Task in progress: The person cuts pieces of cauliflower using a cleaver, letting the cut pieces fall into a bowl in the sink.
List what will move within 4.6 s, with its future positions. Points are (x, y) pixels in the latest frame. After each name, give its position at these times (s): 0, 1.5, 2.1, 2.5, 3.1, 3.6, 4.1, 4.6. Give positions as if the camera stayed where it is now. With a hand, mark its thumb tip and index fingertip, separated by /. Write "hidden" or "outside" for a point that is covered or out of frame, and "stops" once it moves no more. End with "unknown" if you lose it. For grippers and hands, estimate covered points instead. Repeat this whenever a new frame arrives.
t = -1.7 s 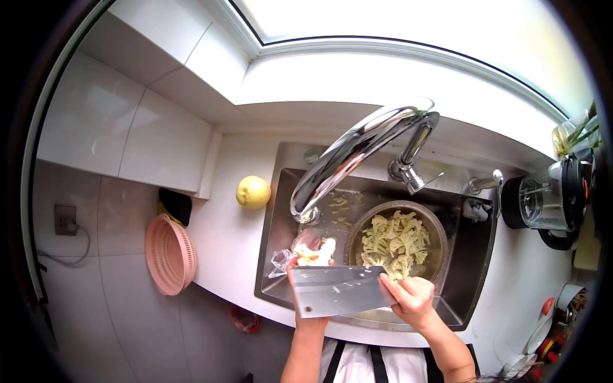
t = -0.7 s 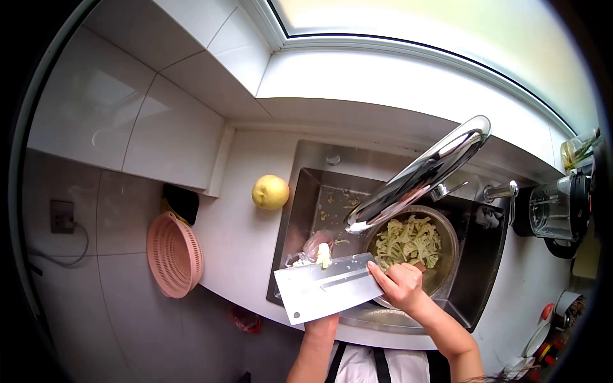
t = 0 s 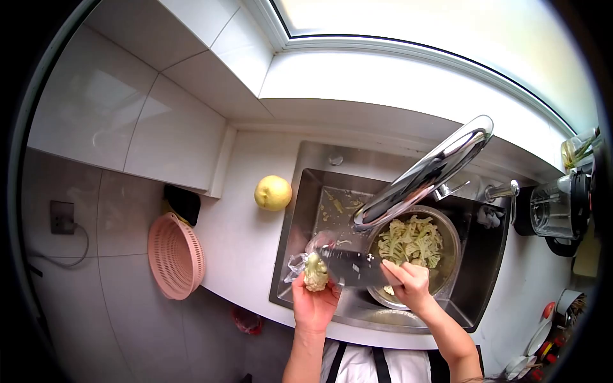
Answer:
steel cleaver: (354, 268) (429, 271) (427, 288) (426, 301) (425, 295) (446, 294) (437, 306) (434, 305)
cauliflower chunk: (315, 273) (400, 283) (417, 287) (405, 279) (408, 288) (419, 279) (419, 274) (413, 280)
left hand: (302, 272)/(317, 257) (394, 295)/(385, 275) (419, 300)/(404, 282) (410, 289)/(395, 274) (416, 293)/(397, 285) (418, 292)/(408, 272) (422, 292)/(409, 262) (419, 290)/(405, 265)
right hand: (389, 273)/(386, 265) (439, 304)/(439, 300) (442, 318)/(442, 311) (455, 321)/(458, 315) (450, 320)/(453, 315) (462, 318)/(465, 311) stops

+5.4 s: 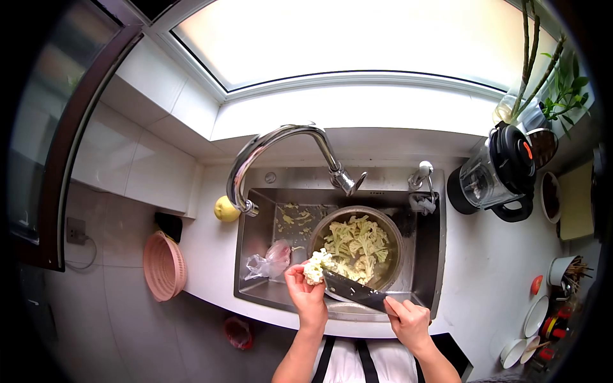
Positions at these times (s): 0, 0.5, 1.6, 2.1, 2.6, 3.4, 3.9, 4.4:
steel cleaver: (353, 290) (349, 296) (363, 282) (370, 296) (350, 294) (348, 294) (341, 293) (380, 279)
cauliflower chunk: (317, 267) (313, 276) (308, 268) (306, 270) (308, 269) (316, 277) (328, 276) (316, 268)
left hand: (324, 275)/(304, 267) (321, 284)/(299, 280) (307, 278)/(298, 265) (305, 283)/(298, 265) (313, 277)/(298, 256) (325, 280)/(307, 274) (340, 286)/(315, 279) (318, 278)/(303, 254)
right hand: (388, 305)/(390, 300) (385, 320)/(387, 315) (395, 317)/(397, 313) (393, 318)/(395, 314) (391, 320)/(393, 316) (388, 317)/(389, 312) (379, 315)/(379, 309) (402, 303)/(403, 301)

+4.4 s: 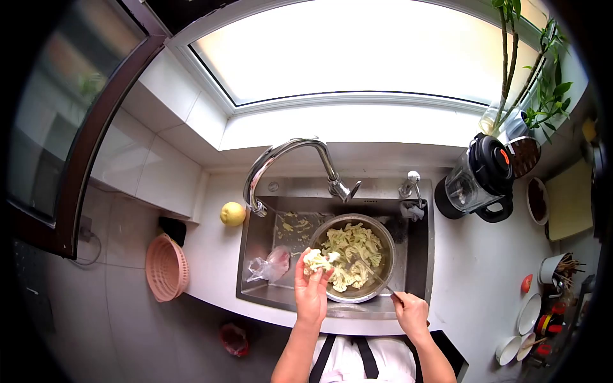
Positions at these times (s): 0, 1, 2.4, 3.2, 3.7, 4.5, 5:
steel cleaver: (374, 276) (345, 300) (294, 306) (278, 297) (292, 295) (304, 295) (352, 268)
cauliflower chunk: (318, 261) (323, 264) (280, 269) (266, 257) (275, 252) (278, 255) (285, 262)
left hand: (320, 271)/(306, 250) (314, 275)/(317, 259) (269, 285)/(276, 268) (256, 262)/(265, 253) (267, 260)/(268, 245) (272, 261)/(271, 251) (277, 266)/(278, 256)
right hand: (394, 297)/(396, 295) (388, 300)/(384, 292) (346, 308)/(332, 294) (328, 302)/(316, 287) (337, 304)/(327, 287) (343, 300)/(340, 291) (366, 289)/(371, 278)

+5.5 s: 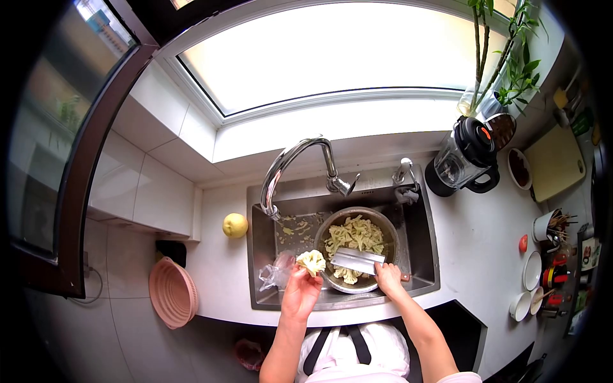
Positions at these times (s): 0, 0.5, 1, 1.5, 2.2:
steel cleaver: (356, 260) (359, 258) (383, 270) (331, 296) (330, 296)
cauliflower chunk: (310, 262) (311, 269) (312, 264) (326, 262) (333, 266)
left hand: (302, 270)/(302, 257) (305, 276)/(304, 257) (309, 274)/(302, 258) (322, 267)/(318, 257) (327, 270)/(323, 261)
right hand: (376, 277)/(377, 265) (380, 273)/(382, 268) (393, 277)/(395, 270) (368, 293)/(366, 286) (371, 289)/(367, 284)

